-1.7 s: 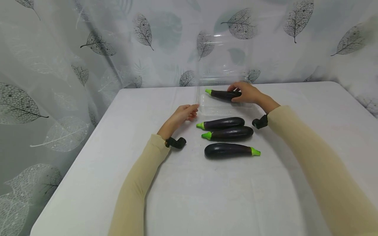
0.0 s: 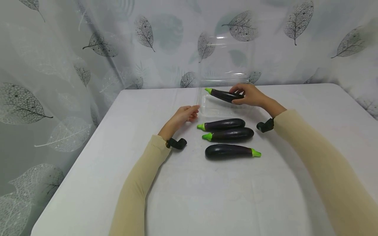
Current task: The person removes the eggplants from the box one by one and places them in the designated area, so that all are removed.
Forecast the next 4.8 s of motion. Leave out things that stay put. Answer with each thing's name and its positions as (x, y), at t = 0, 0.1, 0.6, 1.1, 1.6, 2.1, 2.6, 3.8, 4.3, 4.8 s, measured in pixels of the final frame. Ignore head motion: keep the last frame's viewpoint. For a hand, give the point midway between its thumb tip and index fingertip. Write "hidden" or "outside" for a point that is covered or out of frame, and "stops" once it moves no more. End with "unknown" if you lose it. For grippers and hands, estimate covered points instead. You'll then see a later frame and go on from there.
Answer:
dark purple eggplant with green stem: (226, 96) (226, 96) (225, 96) (225, 97) (226, 96) (226, 95) (226, 96) (223, 115) (223, 129) (228, 135)
right hand: (233, 97) (233, 97) (233, 97) (233, 98) (234, 98) (235, 97) (237, 98) (237, 118) (235, 131) (241, 137)

